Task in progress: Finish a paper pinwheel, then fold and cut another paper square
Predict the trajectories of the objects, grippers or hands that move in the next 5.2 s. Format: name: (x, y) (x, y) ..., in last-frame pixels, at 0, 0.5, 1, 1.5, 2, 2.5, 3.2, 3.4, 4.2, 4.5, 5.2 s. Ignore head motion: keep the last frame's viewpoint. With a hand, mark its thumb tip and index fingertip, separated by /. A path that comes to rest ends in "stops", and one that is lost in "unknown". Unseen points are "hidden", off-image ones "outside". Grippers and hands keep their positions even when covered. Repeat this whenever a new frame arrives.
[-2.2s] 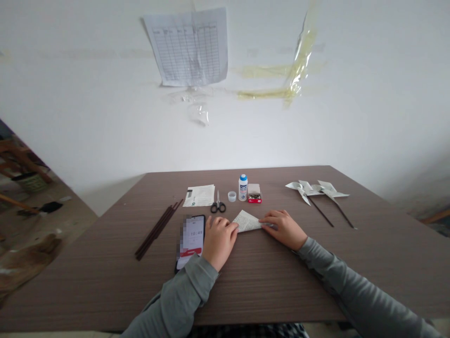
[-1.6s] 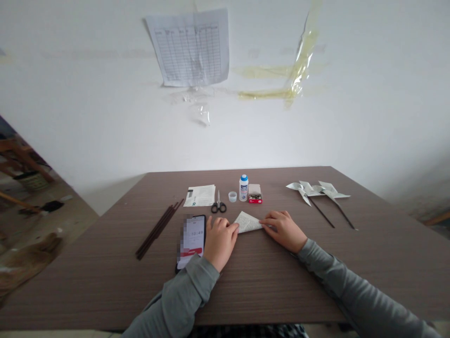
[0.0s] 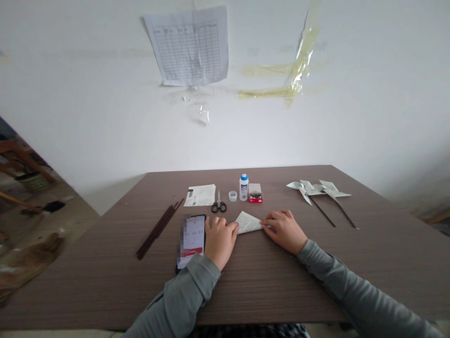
left hand: (233, 227)/(237, 229) (232, 227)/(236, 229) (233, 225)/(236, 229) (235, 226)/(243, 217) (236, 226)/(244, 216) (241, 227)/(243, 215) stops
right hand: (263, 223)/(258, 226) (263, 223)/(258, 225) (263, 224)/(258, 227) (262, 225)/(258, 228) (263, 225)/(258, 229) (258, 222)/(262, 228) (262, 226)/(264, 215) (266, 225)/(264, 213) (280, 225)/(268, 209) (270, 220)/(263, 216) (274, 226)/(263, 215)

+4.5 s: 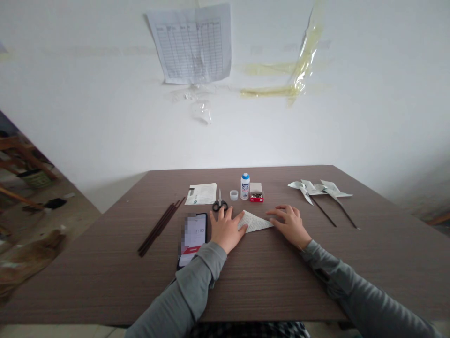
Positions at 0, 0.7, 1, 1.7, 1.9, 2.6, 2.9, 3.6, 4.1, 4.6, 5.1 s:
left hand: (244, 225)/(243, 213) (244, 225)/(243, 213) (244, 225)/(244, 214) (251, 230)/(247, 217) (249, 231)/(246, 218) (228, 231)/(234, 226) (224, 232)/(230, 224) (235, 229)/(241, 218) (240, 230)/(242, 219) stops
right hand: (271, 219)/(264, 214) (276, 225)/(264, 213) (276, 227)/(258, 219) (257, 228)/(251, 219) (258, 228)/(251, 219) (258, 227)/(252, 218) (258, 227)/(252, 218) (257, 228)/(250, 218) (253, 229)/(251, 218) (261, 230)/(259, 213) (275, 229)/(266, 213)

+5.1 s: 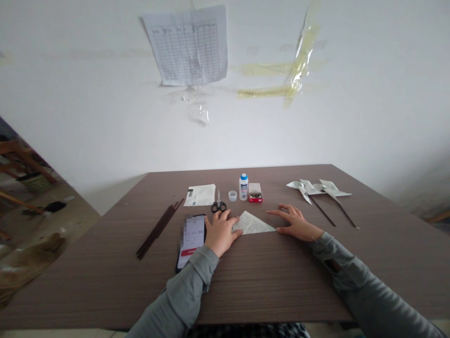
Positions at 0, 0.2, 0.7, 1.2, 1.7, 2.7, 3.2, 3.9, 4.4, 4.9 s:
left hand: (238, 231)/(240, 220) (238, 231)/(240, 220) (238, 231)/(244, 223) (244, 231)/(243, 222) (237, 232)/(240, 221) (222, 230)/(231, 216) (242, 232)/(242, 223) (237, 233)/(238, 220) (227, 234)/(231, 223) (221, 234)/(230, 221)
right hand: (274, 229)/(266, 214) (276, 230)/(263, 217) (258, 228)/(251, 219) (254, 230)/(250, 222) (253, 230)/(251, 221) (255, 230)/(251, 221) (251, 231)/(250, 222) (257, 232)/(254, 219) (269, 231)/(264, 222) (272, 231)/(265, 225)

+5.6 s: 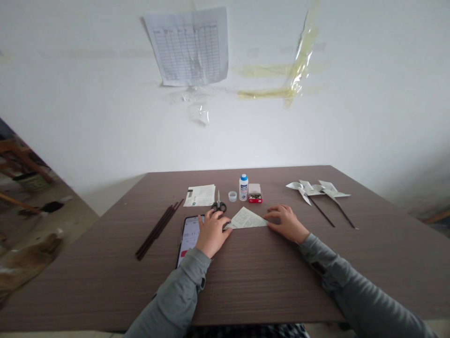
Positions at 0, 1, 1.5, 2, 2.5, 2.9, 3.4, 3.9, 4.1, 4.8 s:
printed white paper square: (246, 219) (246, 219) (246, 218) (246, 220) (245, 220) (249, 228) (248, 229) stops
left hand: (226, 229)/(231, 222) (227, 229)/(232, 225) (227, 229)/(233, 225) (225, 226)/(232, 228) (225, 221)/(232, 223) (231, 226)/(234, 228) (237, 235)/(239, 222) (238, 233)/(243, 225) (240, 236)/(245, 225) (246, 250)/(246, 227)
right hand: (267, 224)/(261, 220) (263, 222)/(257, 219) (263, 221)/(257, 219) (263, 221)/(262, 223) (262, 219)/(263, 223) (261, 225)/(263, 229) (258, 227)/(258, 230) (257, 231)/(249, 231) (258, 233)/(251, 231) (261, 232)/(252, 229)

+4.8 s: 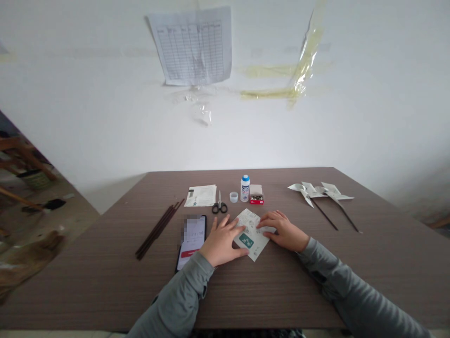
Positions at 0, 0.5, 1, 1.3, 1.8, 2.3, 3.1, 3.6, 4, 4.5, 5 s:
printed white paper square: (251, 234) (251, 234) (251, 234) (250, 232) (248, 225) stops
left hand: (247, 252)/(247, 229) (246, 247)/(246, 229) (242, 240)/(246, 230) (242, 240)/(246, 230) (240, 236)/(240, 231) (235, 228)/(238, 231) (238, 227)/(242, 226) (237, 227)/(242, 226) (236, 227)/(241, 227) (236, 227)/(241, 229) (237, 226)/(244, 221)
right hand: (263, 234)/(254, 231) (265, 240)/(255, 232) (263, 249)/(254, 237) (260, 245)/(259, 243) (258, 230)/(258, 235) (261, 227)/(263, 232) (262, 225)/(255, 225) stops

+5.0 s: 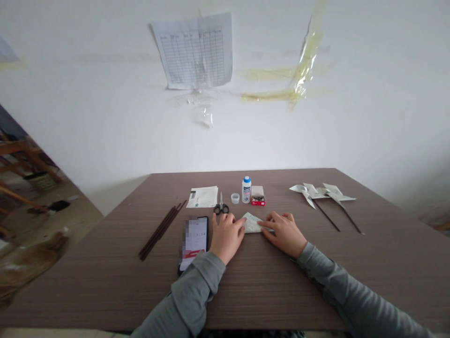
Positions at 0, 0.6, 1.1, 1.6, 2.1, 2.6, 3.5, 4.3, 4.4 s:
left hand: (239, 227)/(246, 222) (244, 226)/(247, 228) (244, 227)/(251, 220) (244, 226)/(250, 219) (244, 226)/(248, 217) (245, 226)/(248, 217) (248, 232)/(248, 217) stops
right hand: (263, 227)/(255, 225) (263, 227)/(255, 226) (263, 227)/(255, 226) (262, 227)/(255, 226) (263, 227)/(255, 225) (262, 228)/(255, 227) (257, 229)/(257, 222) (271, 229)/(270, 218) (273, 230)/(271, 219)

